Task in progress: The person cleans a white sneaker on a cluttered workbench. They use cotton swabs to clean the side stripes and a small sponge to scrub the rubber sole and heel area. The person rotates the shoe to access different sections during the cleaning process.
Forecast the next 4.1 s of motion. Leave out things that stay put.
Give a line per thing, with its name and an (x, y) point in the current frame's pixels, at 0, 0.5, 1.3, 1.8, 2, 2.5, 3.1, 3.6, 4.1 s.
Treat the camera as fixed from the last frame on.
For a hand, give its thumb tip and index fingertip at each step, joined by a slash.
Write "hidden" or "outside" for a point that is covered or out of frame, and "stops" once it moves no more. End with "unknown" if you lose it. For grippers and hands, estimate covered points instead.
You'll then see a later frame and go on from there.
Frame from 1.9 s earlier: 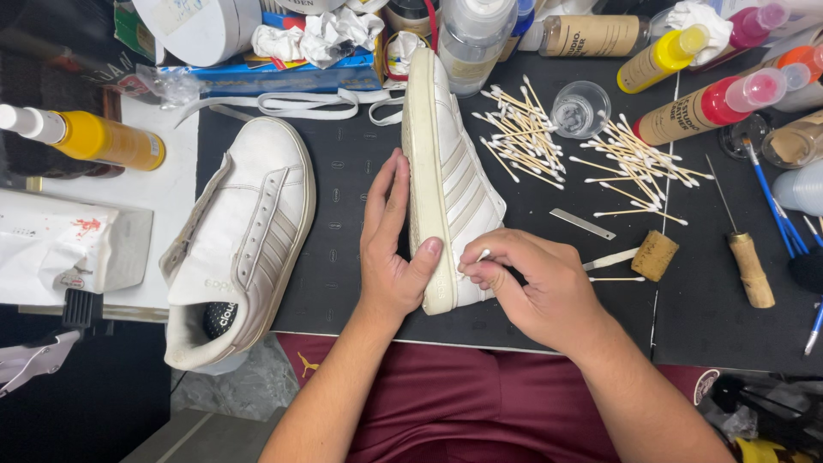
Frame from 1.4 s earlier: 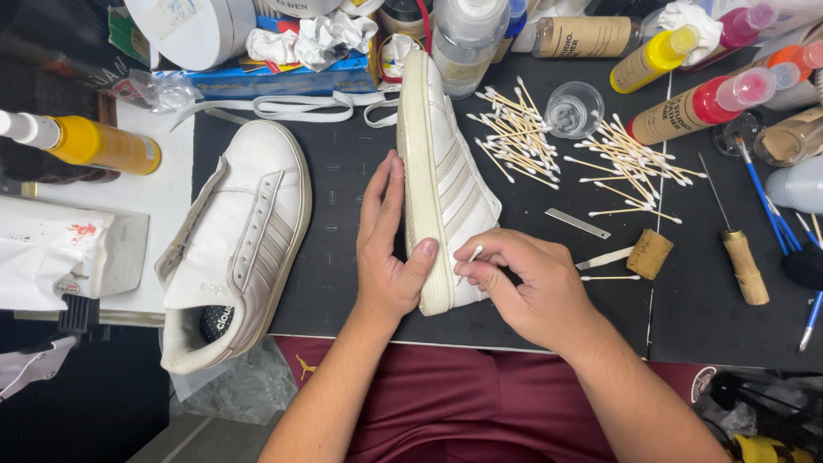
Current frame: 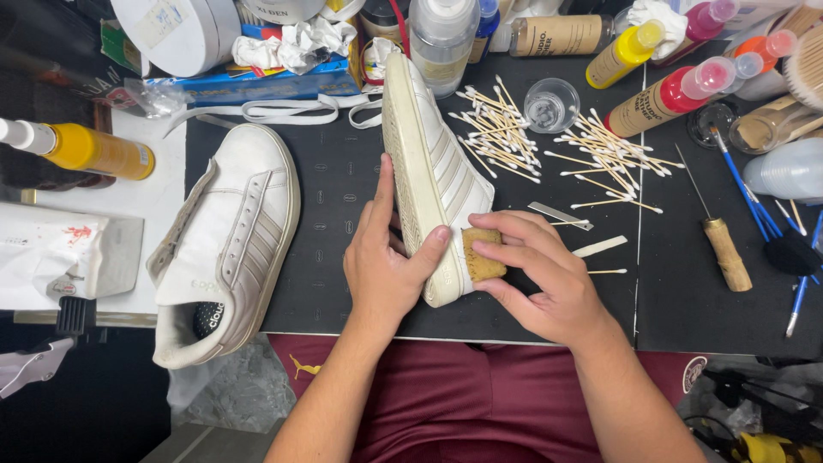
small tan sponge block: (484, 255) (488, 283) (514, 263) (487, 254) (485, 252) (474, 270) (475, 279) (484, 260) (473, 261)
left hand: (452, 234)/(380, 157) (452, 226)/(381, 150) (435, 227)/(373, 159) stops
right hand: (475, 286)/(476, 244) (484, 310)/(483, 280) (522, 264)/(539, 245) (486, 286)/(490, 269) (472, 288)/(485, 256) (473, 294)/(464, 271) (474, 296)/(468, 278) (478, 279)/(498, 231) (464, 287)/(462, 261)

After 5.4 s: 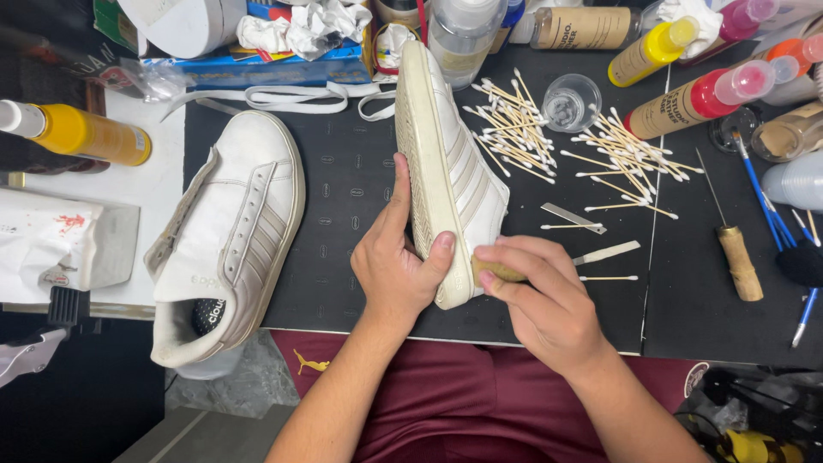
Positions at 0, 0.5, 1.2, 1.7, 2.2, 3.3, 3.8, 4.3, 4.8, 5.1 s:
small tan sponge block: (495, 270) (492, 260) (494, 295) (494, 285) (501, 296) (492, 259) (492, 265) (493, 264) (490, 262) (497, 293)
right hand: (480, 278)/(485, 274) (484, 270)/(488, 267) (484, 299)/(486, 295) (485, 289)/(487, 288) (496, 309)/(497, 303) (483, 270)/(486, 266) (485, 277)/(492, 274) (487, 275)/(490, 274) (484, 278)/(492, 278) (487, 300)/(487, 298)

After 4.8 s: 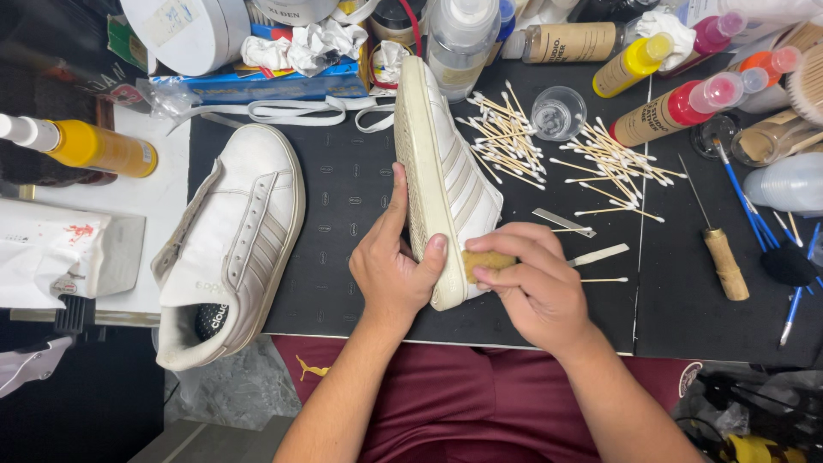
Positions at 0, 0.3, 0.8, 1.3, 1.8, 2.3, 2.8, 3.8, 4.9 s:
small tan sponge block: (485, 264) (492, 294) (494, 286) (493, 284) (489, 288) (491, 297) (490, 295) (490, 290) (490, 301)
right hand: (479, 279)/(487, 278) (482, 301)/(482, 298) (486, 296)/(487, 295) (482, 297)/(487, 293) (482, 292)/(484, 292) (477, 303)/(483, 302) (477, 300)/(482, 302) (477, 306)/(480, 304) (487, 312)/(489, 310)

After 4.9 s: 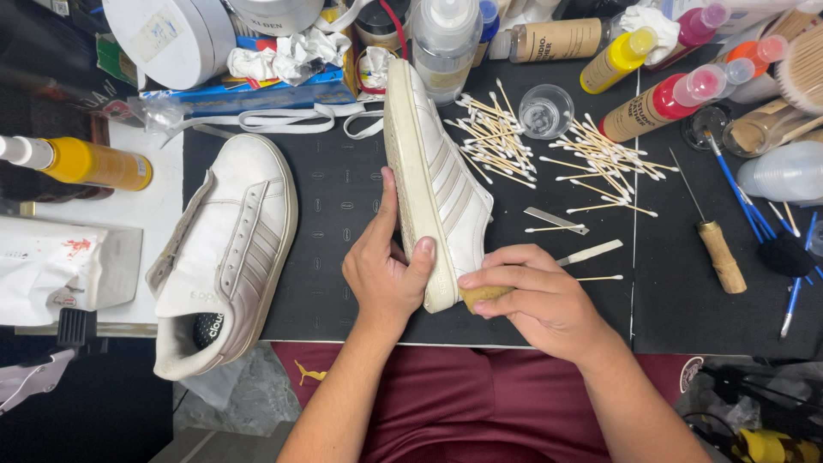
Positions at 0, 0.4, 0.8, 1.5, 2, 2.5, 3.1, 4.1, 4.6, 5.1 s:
white sneaker with beige stripes: (435, 188) (437, 187) (437, 188) (438, 189) (438, 192) (436, 211) (421, 253) (427, 245) (432, 239) (427, 234)
small tan sponge block: (482, 297) (479, 274) (475, 268) (482, 293) (482, 304) (588, 241) (588, 214) stops
left hand: (437, 233)/(384, 169) (438, 235)/(383, 167) (438, 235)/(385, 169) (440, 238)/(385, 171) (437, 235)/(385, 171) (415, 254)/(384, 207) (476, 306)/(423, 257) (464, 311)/(497, 211) (471, 297)/(504, 201) (461, 281)/(509, 190)
right hand: (481, 309)/(482, 306) (473, 295)/(474, 291) (471, 287)/(474, 281) (477, 312)/(477, 307) (479, 316)/(478, 314) (576, 264)/(575, 254) (521, 289)/(556, 207) (539, 253)/(549, 195) (536, 256)/(552, 191) (608, 264)/(605, 237)

